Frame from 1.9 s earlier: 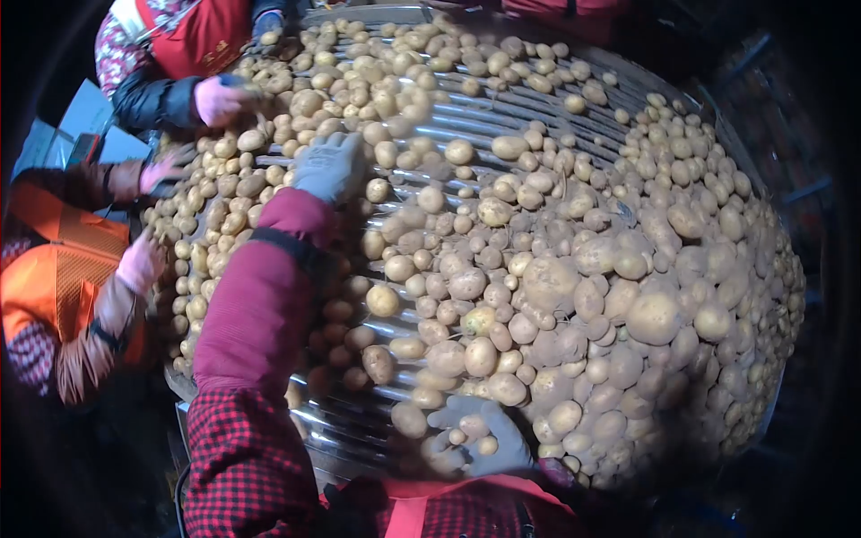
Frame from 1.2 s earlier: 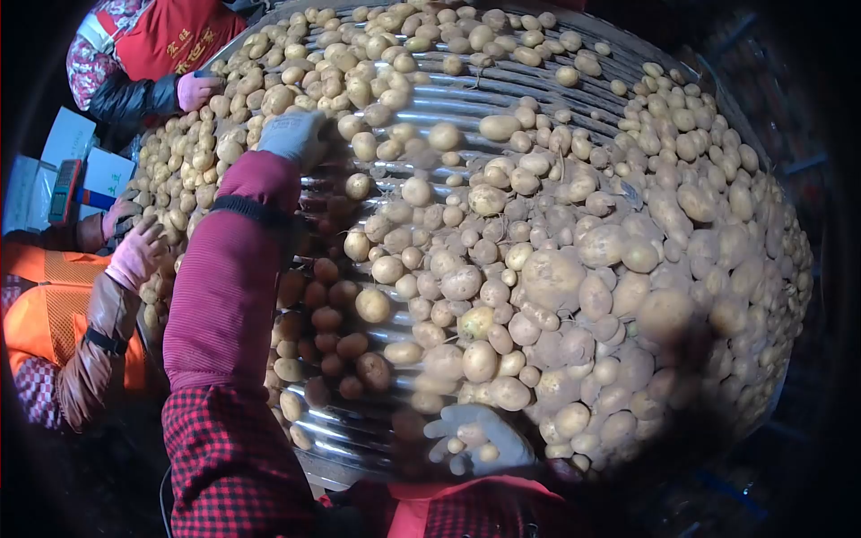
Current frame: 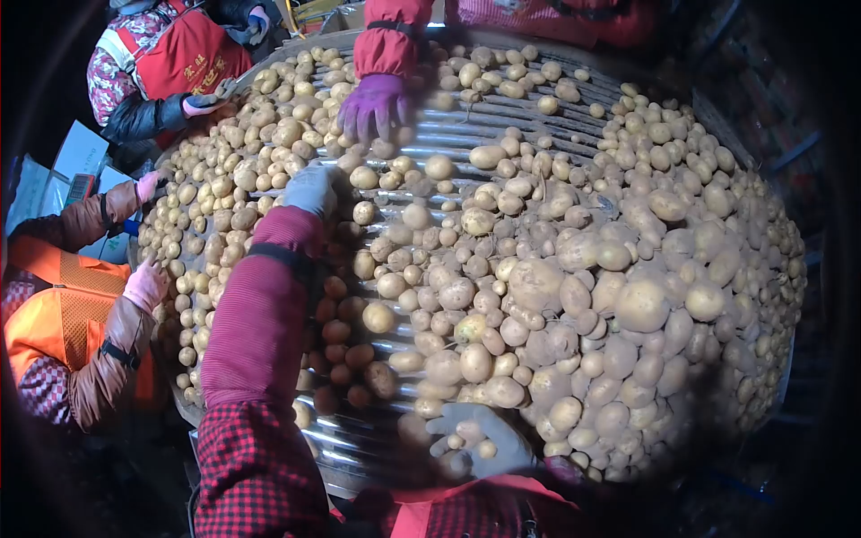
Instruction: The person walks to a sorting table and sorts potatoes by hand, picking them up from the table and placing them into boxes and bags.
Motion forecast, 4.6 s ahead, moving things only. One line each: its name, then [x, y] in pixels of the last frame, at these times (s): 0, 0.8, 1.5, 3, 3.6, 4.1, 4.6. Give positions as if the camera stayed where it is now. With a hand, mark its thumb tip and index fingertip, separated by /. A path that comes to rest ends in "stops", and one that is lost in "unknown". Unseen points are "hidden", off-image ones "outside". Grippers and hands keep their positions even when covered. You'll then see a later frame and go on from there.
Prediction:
handful of small potatoes: [470, 437] [470, 462] [468, 458] [473, 454] [463, 452] [470, 450] [413, 494]
left hand: [331, 187]/[340, 174] [476, 276]/[476, 216] [356, 273]/[347, 240] [439, 275]/[452, 246] [440, 274]/[453, 251] [445, 371]/[445, 357] [394, 507]/[400, 497]
right hand: [456, 408]/[437, 418] [464, 433]/[441, 435] [466, 421]/[447, 439] [473, 437]/[457, 434] [461, 428]/[425, 418] [493, 404]/[441, 413] [403, 511]/[399, 454]

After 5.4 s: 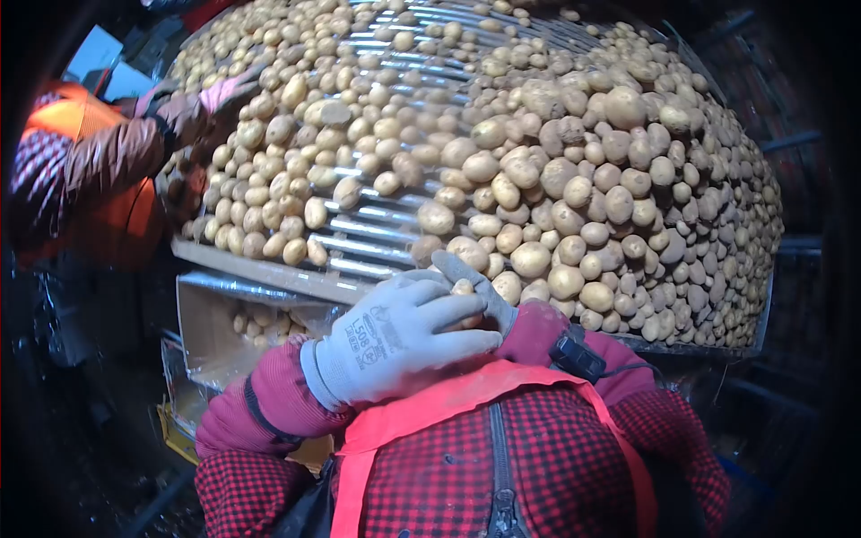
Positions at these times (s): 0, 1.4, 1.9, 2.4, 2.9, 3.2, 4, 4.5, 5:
handful of small potatoes: [464, 299] [507, 244] [504, 238] [505, 241] [506, 240] [507, 237] [439, 167] [347, 279] [304, 361]
left hand: [455, 363]/[494, 339] [435, 98]/[437, 77] [461, 115]/[465, 104] [438, 132]/[439, 122] [488, 133]/[488, 119] [457, 119]/[455, 113] [408, 162]/[376, 136] [397, 275]/[319, 273] [297, 370]/[263, 371]
right hand: [458, 259]/[429, 267] [502, 217]/[440, 225] [498, 197]/[454, 215] [500, 197]/[446, 218] [497, 202]/[455, 217] [502, 195]/[461, 212] [463, 124]/[421, 109] [360, 215]/[307, 224] [287, 310]/[260, 314]

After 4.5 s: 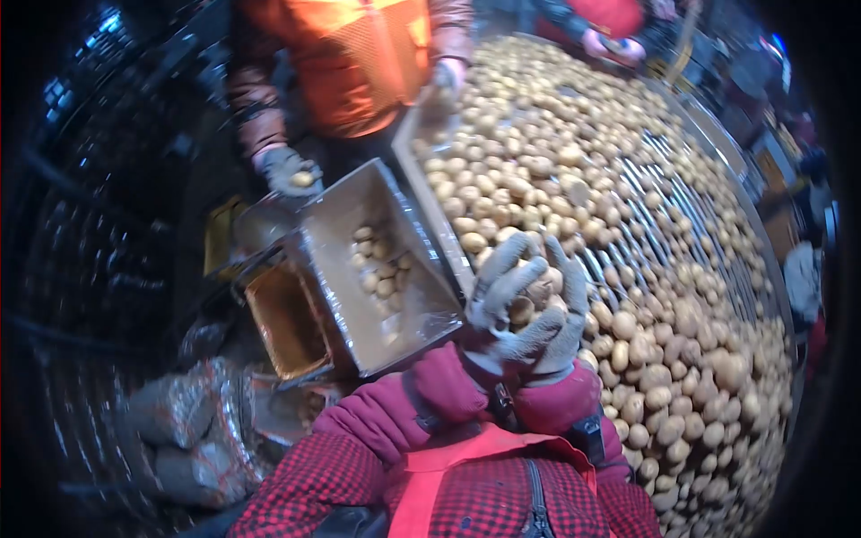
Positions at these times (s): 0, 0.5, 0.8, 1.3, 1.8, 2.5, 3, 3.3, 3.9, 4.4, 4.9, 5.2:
handful of small potatoes: [535, 289] [436, 299] [347, 299] [257, 236] hidden hidden hidden hidden hidden hidden hidden hidden
large potato with a flat cut face: [573, 190] [573, 190] [573, 190] [573, 190] [573, 190] [573, 190] [573, 190] [520, 197] [388, 221] [347, 250] hidden hidden
left hand: [561, 318]/[540, 267] [435, 297]/[419, 270] [347, 291]/[329, 273] [242, 238]/[234, 227] [278, 269]/[263, 255] [571, 322]/[599, 308] [554, 261]/[573, 253] [585, 208]/[603, 192] [408, 217]/[401, 202] [262, 399]/[262, 396] [274, 390]/[260, 383] [354, 281]/[336, 255]
right hand: [578, 269]/[546, 240] [461, 264]/[438, 245] [364, 264]/[337, 259] [256, 218]/[248, 221] [337, 265]/[332, 268] [585, 371]/[576, 348] [611, 367]/[590, 348] [596, 367]/[587, 342] [601, 368]/[586, 348] stops

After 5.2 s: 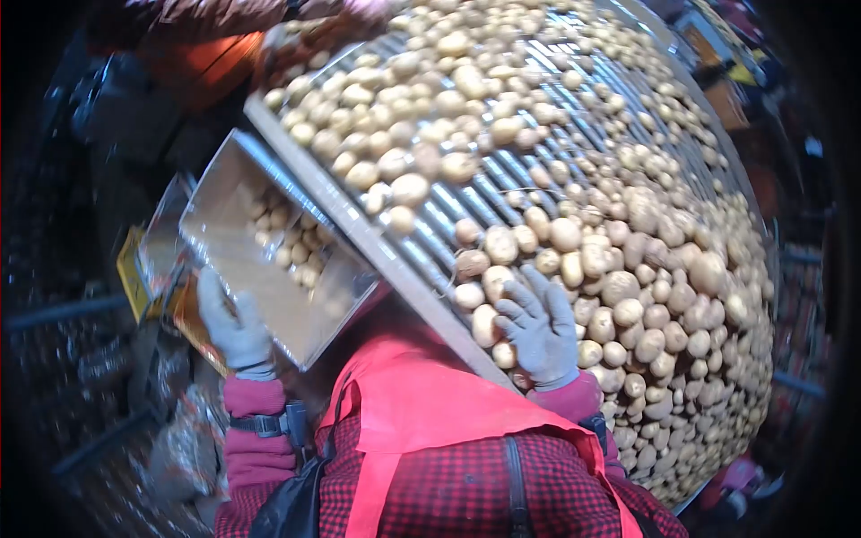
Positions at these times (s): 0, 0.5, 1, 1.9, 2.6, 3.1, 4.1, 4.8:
left hand: [242, 289]/[214, 270] [493, 159]/[491, 137] [494, 152]/[487, 144] [461, 64]/[472, 49] [532, 112]/[533, 101] [541, 124]/[541, 119] [479, 82]/[487, 77] [588, 135]/[596, 121]
right hand: [557, 293]/[526, 272] [603, 267]/[570, 240] [580, 251]/[541, 233] [563, 265]/[547, 240] [554, 266]/[543, 238] [580, 254]/[548, 234] [575, 254]/[551, 232] [584, 249]/[567, 239]

